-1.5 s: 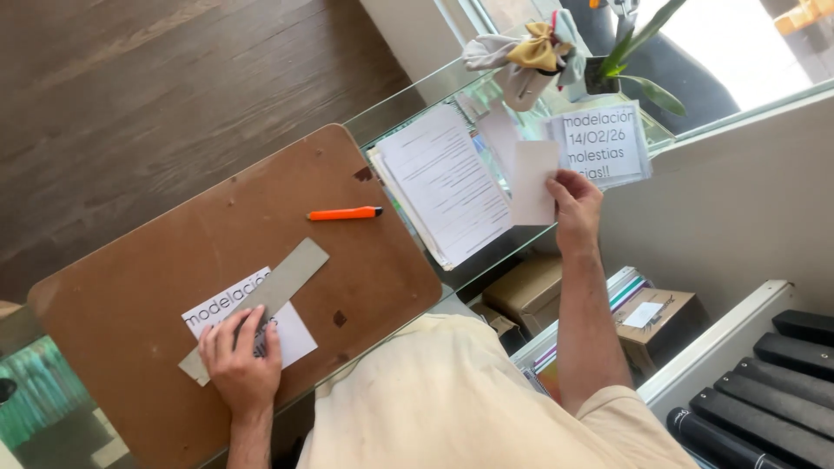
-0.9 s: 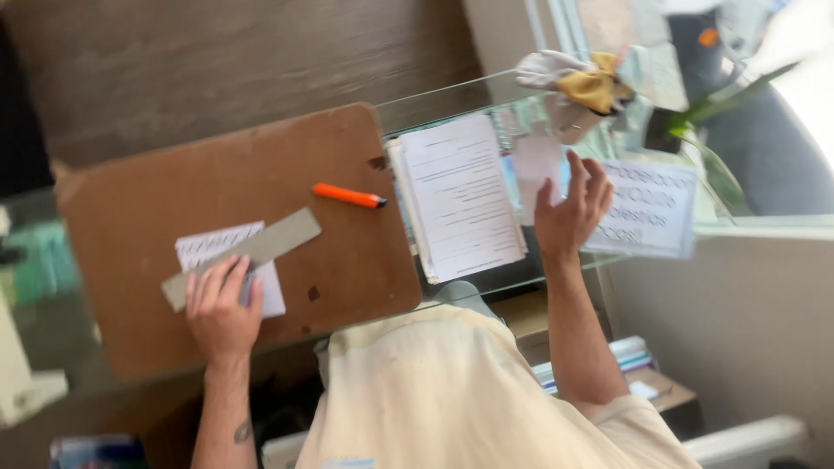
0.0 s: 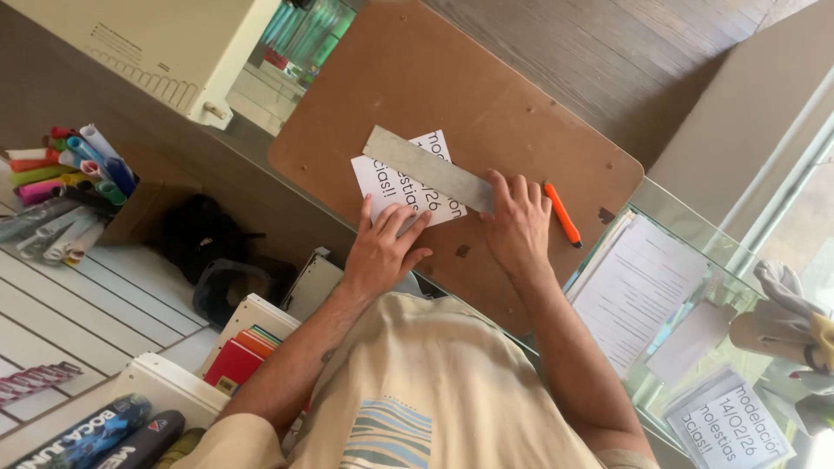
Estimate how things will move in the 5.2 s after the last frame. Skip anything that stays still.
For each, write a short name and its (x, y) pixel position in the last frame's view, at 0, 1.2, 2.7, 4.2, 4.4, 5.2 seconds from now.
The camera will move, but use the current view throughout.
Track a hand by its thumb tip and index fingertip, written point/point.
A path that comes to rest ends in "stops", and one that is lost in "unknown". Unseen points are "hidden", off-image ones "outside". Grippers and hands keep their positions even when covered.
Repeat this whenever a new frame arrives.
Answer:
metal ruler: (434, 173) (507, 175) (434, 152) stops
white notice with large lettering: (409, 184) (424, 165) (430, 170) stops
left hand: (435, 251)/(429, 213) (397, 199)/(407, 180) (434, 199)/(443, 164) (434, 199)/(444, 165) (434, 200)/(445, 165) (438, 209)/(443, 165)
right hand: (485, 220)/(490, 173) (502, 228)/(525, 220) (464, 192)/(469, 179) (465, 191)/(471, 177) (465, 190)/(471, 178) (555, 219)/(570, 209)

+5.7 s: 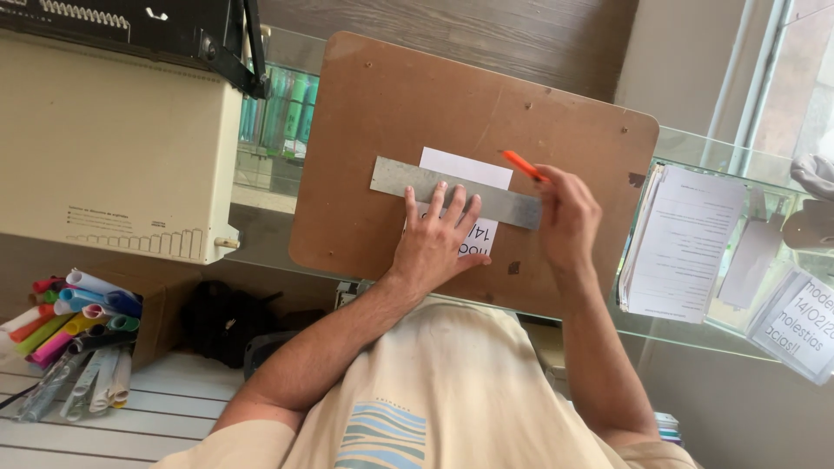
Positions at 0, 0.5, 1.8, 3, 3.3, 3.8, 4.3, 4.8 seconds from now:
metal ruler: (456, 194) (454, 190) (455, 192) (457, 194) (460, 194) (457, 195) (467, 196) (484, 206)
orange utility knife: (532, 171) (449, 167) (453, 170) (585, 204) stops
white notice with large lettering: (460, 214) (459, 213) (460, 215) (459, 216) (459, 223) (457, 226) (464, 225) (485, 235)
narrow blank paper strip: hidden hidden hidden (465, 168) (462, 167) (461, 173) (630, 240) (731, 305)
left hand: (488, 262)/(476, 201) (487, 253)/(475, 199) (480, 248)/(474, 199) stops
right hand: (543, 181)/(534, 167) (478, 171)/(450, 162) (482, 177)/(455, 167) (523, 196)/(531, 173) (469, 187)/(474, 155) (467, 191)/(478, 175) (629, 238)/(615, 234) (730, 305)/(730, 302)

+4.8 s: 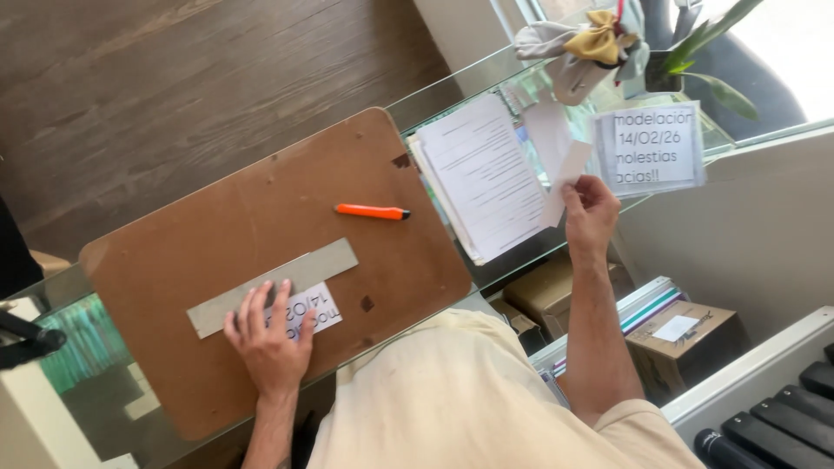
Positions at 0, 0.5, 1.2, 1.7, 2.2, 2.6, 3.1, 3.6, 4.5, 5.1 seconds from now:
white notice with large lettering: (293, 306) (289, 304) (300, 317) (397, 330) (499, 263) (650, 151) stops
narrow blank paper strip: (566, 184) (565, 129) (565, 137) (565, 137) (565, 137) (565, 137) (565, 137) (565, 137) hidden hidden
white printed form sheet: (481, 176) (481, 176) (481, 176) (481, 176) (481, 176) (481, 176) (481, 176) (479, 175) (406, 278) (202, 345)
left hand: (312, 308)/(286, 285) (317, 309)/(293, 297) (384, 339)/(334, 308) (404, 361)/(412, 345) (492, 282)/(500, 280) (486, 261)/(500, 255) (489, 258)/(497, 254) (507, 257)/(511, 246) (297, 316)/(332, 267) (177, 377)/(154, 375)
right hand: (565, 185)/(565, 182) (560, 144)/(573, 118) (448, 243)/(438, 238) (453, 224)/(432, 254) (517, 239)/(503, 201) (662, 171)/(718, 145) (663, 161)/(720, 134) (569, 169)/(563, 163) (400, 257)/(394, 243) (322, 295)/(296, 264)

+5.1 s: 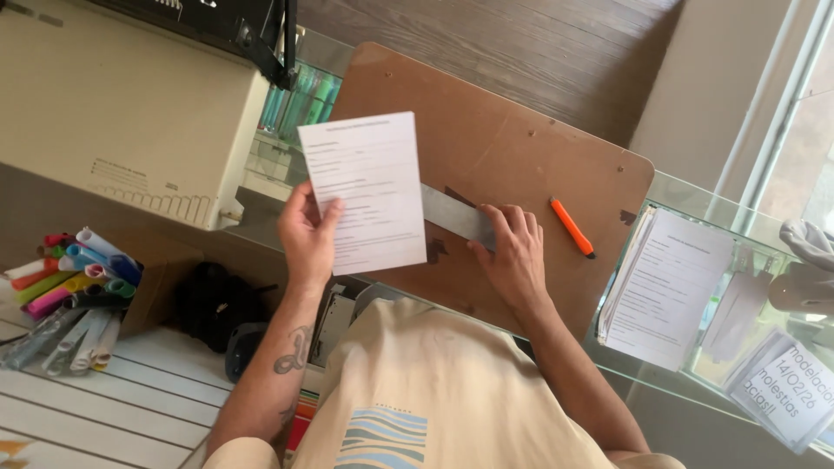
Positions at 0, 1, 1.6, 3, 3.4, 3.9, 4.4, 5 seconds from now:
metal ruler: (440, 210) (541, 194) (466, 168) (450, 181) stops
white printed form sheet: (366, 193) (430, 218) (436, 210) stops
left hand: (343, 200)/(330, 181) (405, 205)/(396, 171) (412, 238)/(427, 214) (465, 227)/(465, 189) stops
right hand: (471, 246)/(483, 208) (533, 251)/(568, 221) (482, 208)/(498, 185) (490, 216)/(494, 208) (491, 216)/(494, 208) (492, 215)/(495, 207) (492, 215)/(496, 207) (570, 232)/(582, 221)

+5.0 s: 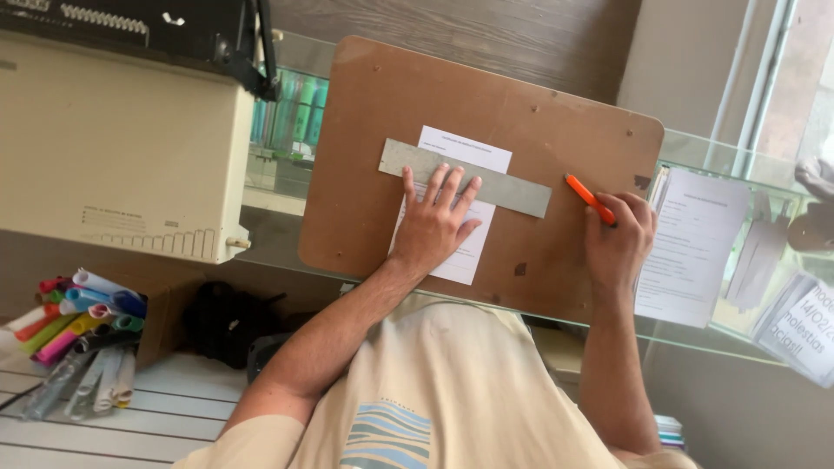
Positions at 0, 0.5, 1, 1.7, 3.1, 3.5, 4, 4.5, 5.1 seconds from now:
metal ruler: (464, 179) (461, 177) (461, 177) (461, 176) (492, 162) (498, 151) (496, 151) (485, 152) (448, 202)
orange utility knife: (592, 201) (457, 144) (438, 150) (500, 166) (583, 184) stops
white printed form sheet: (451, 208) (445, 209) (447, 210) (450, 208) (409, 229) (408, 253) (442, 223) (438, 220) (431, 226)
left hand: (481, 219)/(479, 181) (482, 217)/(479, 179) (482, 214)/(478, 180) (482, 217)/(479, 179) (442, 295)/(444, 257) (417, 244)/(423, 228) (437, 235)/(437, 207) (434, 245)/(437, 217) (477, 239)/(470, 204)
right hand: (588, 208)/(600, 196) (485, 158)/(461, 143) (469, 163)/(438, 145) (540, 180)/(503, 164) (488, 216)/(509, 177) (518, 209)/(523, 184) (516, 212)/(536, 178) (504, 207)/(525, 166) (481, 215)/(487, 193)

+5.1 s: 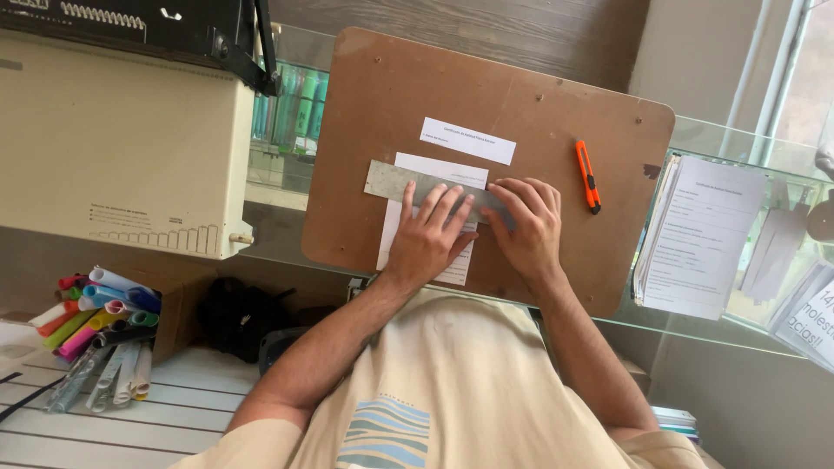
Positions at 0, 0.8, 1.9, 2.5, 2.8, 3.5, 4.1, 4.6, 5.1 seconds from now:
orange utility knife: (588, 176) (588, 176) (588, 176) (588, 176) (587, 174) (411, 167) (406, 168) (410, 169) (473, 178)
right hand: (484, 209)/(489, 187) (498, 223)/(492, 205) (507, 222)/(493, 206) (536, 207)/(539, 190) (585, 186)/(599, 183) (428, 176)/(406, 163) (429, 173)/(404, 168) (435, 171)/(409, 168) (509, 182)/(471, 180)

